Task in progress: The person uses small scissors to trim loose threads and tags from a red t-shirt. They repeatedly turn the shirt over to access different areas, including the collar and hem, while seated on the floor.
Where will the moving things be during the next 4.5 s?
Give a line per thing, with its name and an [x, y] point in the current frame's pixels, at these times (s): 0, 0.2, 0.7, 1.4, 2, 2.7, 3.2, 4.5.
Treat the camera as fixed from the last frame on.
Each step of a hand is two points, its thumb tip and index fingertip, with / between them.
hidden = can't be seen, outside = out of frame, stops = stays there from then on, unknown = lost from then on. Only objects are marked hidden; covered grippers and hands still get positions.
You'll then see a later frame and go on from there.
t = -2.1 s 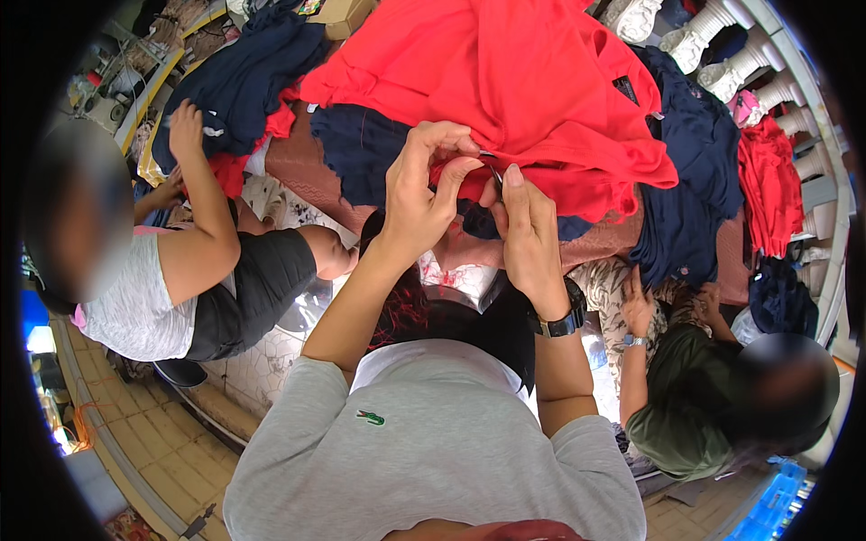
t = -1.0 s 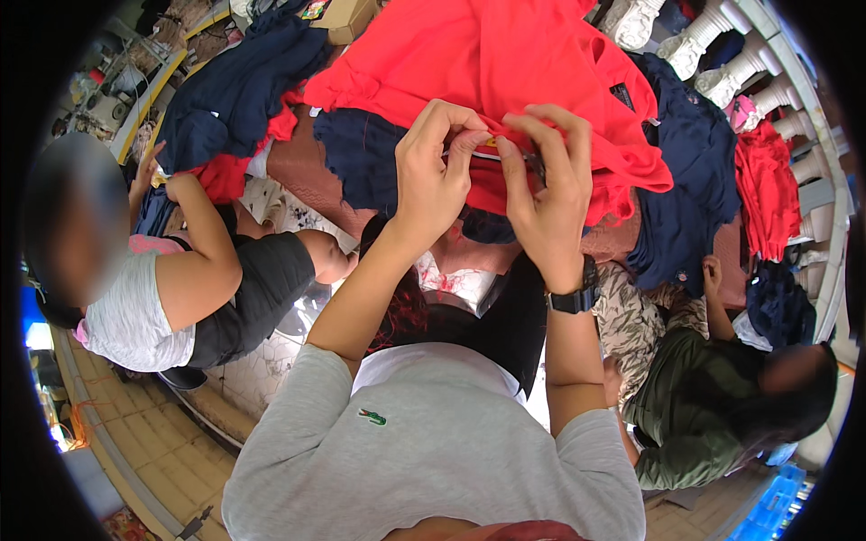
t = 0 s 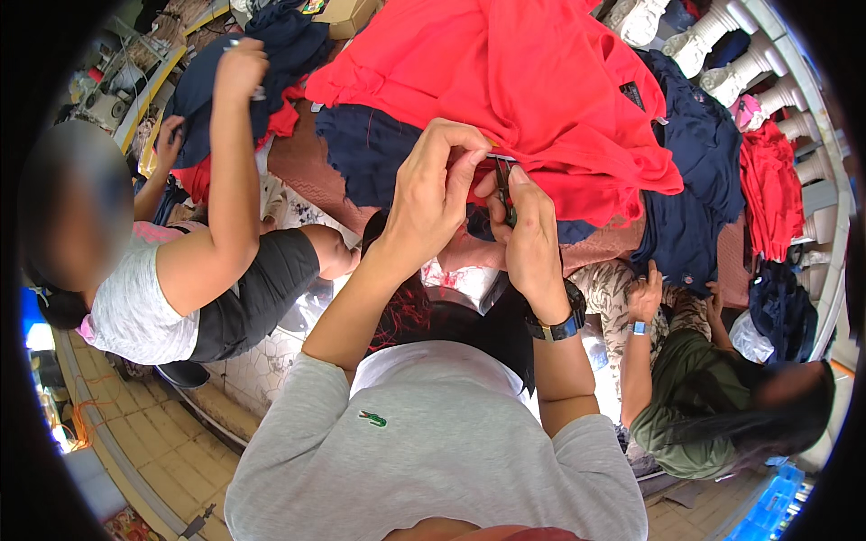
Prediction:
small black thread scissors: [505, 192] [513, 192] [496, 181] [552, 181] [570, 131] [541, 108] [554, 108] [581, 82]
left hand: [475, 154]/[476, 147] [482, 151]/[481, 138] [478, 150]/[476, 144] [480, 146]/[482, 131] [487, 110]/[493, 106] [480, 110]/[484, 106] [481, 110]/[486, 103] [470, 92]/[474, 91]
right hand: [519, 173]/[485, 195] [525, 172]/[492, 195] [506, 160]/[484, 193] [526, 158]/[539, 132] [533, 121]/[538, 117] [528, 111]/[533, 109] [532, 113]/[536, 88] [548, 96]/[561, 70]

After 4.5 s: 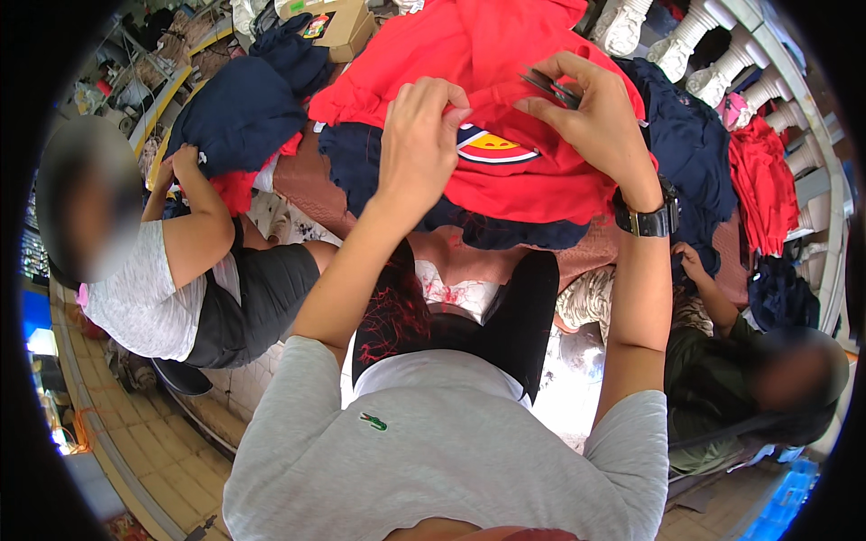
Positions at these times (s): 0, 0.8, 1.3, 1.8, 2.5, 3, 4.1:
red t-shirt: [490, 108] [482, 102] [482, 92] [483, 105] [494, 112] [486, 109] [488, 100]
small black thread scissors: [553, 89] [529, 58] [497, 177] [566, 189] [571, 216] [532, 289] [609, 236]
left hand: [455, 107]/[458, 105] [453, 107]/[480, 79] [437, 115]/[447, 69] [460, 184]/[463, 184] [514, 189]/[522, 166] [296, 77]/[303, 49] [514, 73]/[524, 54]
right hand: [524, 105]/[536, 80] [513, 69]/[523, 46] [469, 169]/[468, 153] [533, 162]/[544, 158] [537, 189]/[548, 182] [485, 249]/[501, 239] [585, 197]/[593, 192]

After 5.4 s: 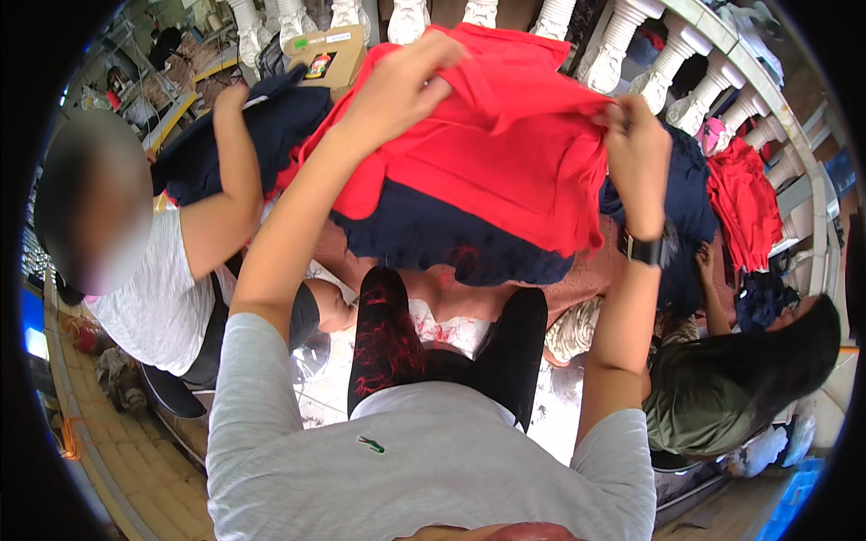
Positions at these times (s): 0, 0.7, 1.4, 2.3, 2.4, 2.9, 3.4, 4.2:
red t-shirt: [474, 119] [483, 132] [459, 143] [461, 160] [462, 161] [459, 157] [454, 153] [454, 149]
small black thread scissors: [617, 119] [648, 85] [551, 117] [548, 161] [558, 158] [479, 183] [484, 181] [516, 148]
left hand: [440, 69]/[455, 66] [438, 82]/[446, 62] [489, 127]/[483, 105] [470, 100]/[471, 102] [463, 121]/[461, 115] [459, 129]/[462, 140] [460, 147]/[459, 153] [422, 134]/[415, 125]
right hand: [612, 105]/[614, 104] [617, 77]/[622, 67] [527, 114]/[540, 105] [524, 156]/[544, 138] [539, 147]/[556, 134] [489, 143]/[460, 181] [487, 139]/[474, 181] [480, 142]/[486, 136]

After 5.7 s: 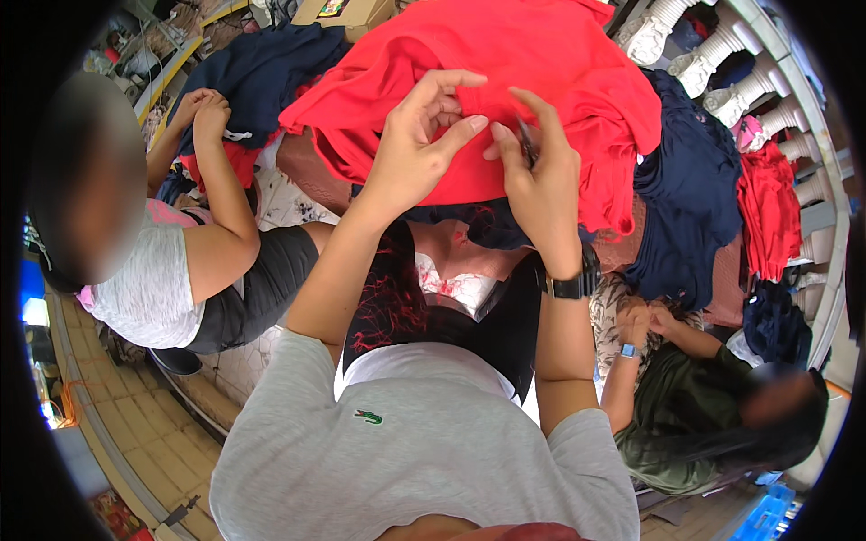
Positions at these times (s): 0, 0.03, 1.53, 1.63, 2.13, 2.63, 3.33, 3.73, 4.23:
small black thread scissors: [526, 143] [521, 136] [493, 180] [490, 182] [489, 171] [555, 173] [540, 149] [554, 148] [548, 171]
left hand: [481, 126]/[479, 79] [480, 125]/[479, 83] [460, 127]/[462, 128] [464, 134]/[464, 134] [473, 150]/[469, 148] [468, 140]/[456, 114] [489, 157]/[467, 127] [478, 166]/[465, 146] [483, 134]/[498, 99]
right hand: [500, 130]/[508, 111] [500, 126]/[506, 108] [505, 151]/[470, 178] [503, 144]/[464, 180] [491, 135]/[474, 178] [516, 147]/[506, 161] [506, 126]/[499, 133] [520, 121]/[516, 140] [506, 144]/[516, 131]

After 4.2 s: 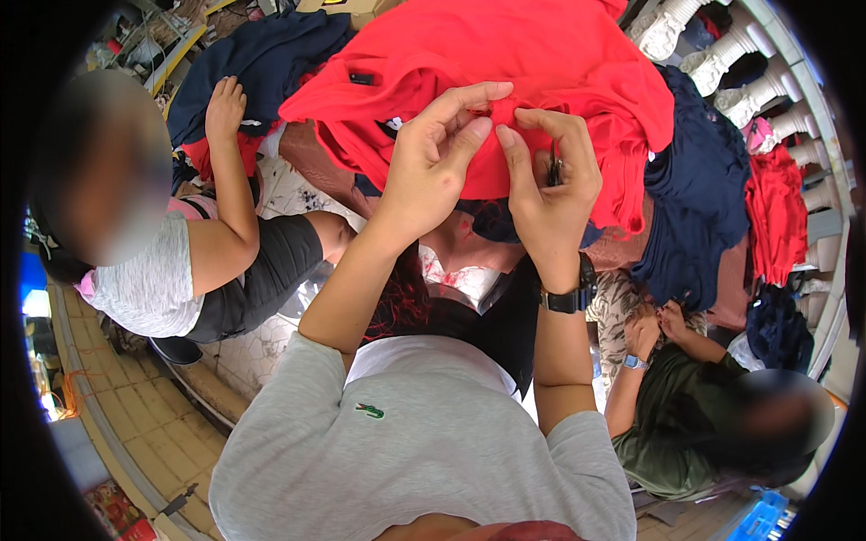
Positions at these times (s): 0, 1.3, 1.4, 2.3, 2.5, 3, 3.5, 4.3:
small black thread scissors: [555, 165] [506, 161] [506, 160] [504, 155] [541, 158] [553, 148] [545, 142] [509, 165]
left hand: [488, 126]/[504, 90] [477, 107]/[478, 110] [476, 107]/[478, 112] [481, 124]/[476, 122] [480, 121]/[461, 97] [471, 112]/[468, 110] [474, 116]/[472, 108] [468, 111]/[471, 116]
right hand: [511, 136]/[522, 123] [522, 131]/[480, 158] [522, 129]/[482, 168] [509, 119]/[493, 170] [547, 119]/[521, 162] [514, 123]/[518, 120] [503, 130]/[511, 128] [516, 150]/[493, 165]

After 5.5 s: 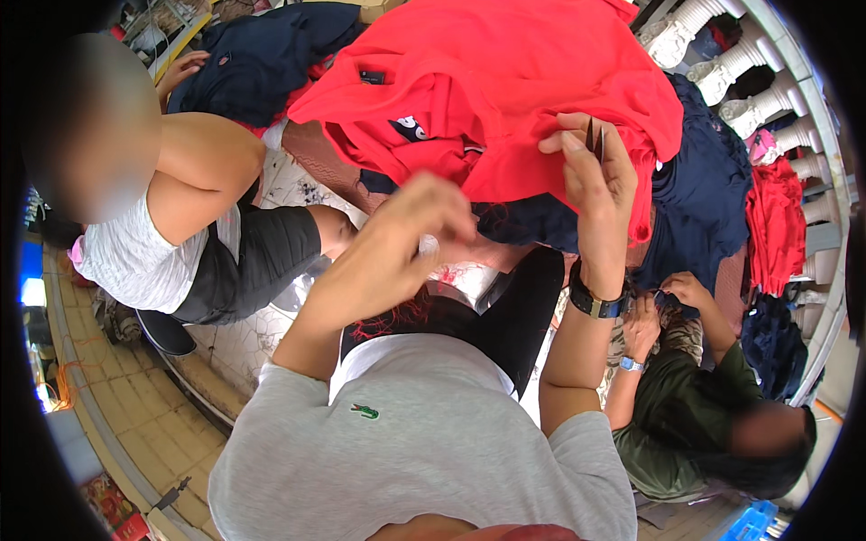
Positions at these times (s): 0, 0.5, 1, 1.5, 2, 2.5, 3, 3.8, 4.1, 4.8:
small black thread scissors: [594, 143] [561, 136] [521, 169] [593, 145] [582, 156] [588, 164] [572, 161] [578, 153] [583, 158] [612, 103]
left hand: [461, 251]/[461, 232] [440, 291]/[445, 284] [432, 116]/[466, 95] [509, 83]/[510, 65] [517, 104]/[510, 109] [471, 93]/[463, 51] [434, 60]/[438, 64] [458, 199]/[451, 195] [409, 101]/[437, 80] [532, 64]/[541, 41]
right hand: [570, 136]/[564, 121] [532, 119]/[531, 127] [492, 156]/[519, 133] [562, 128]/[546, 122] [550, 136]/[542, 132] [561, 143]/[550, 138] [545, 143]/[544, 140] [548, 136]/[543, 134] [549, 154]/[549, 145] [569, 94]/[581, 102]

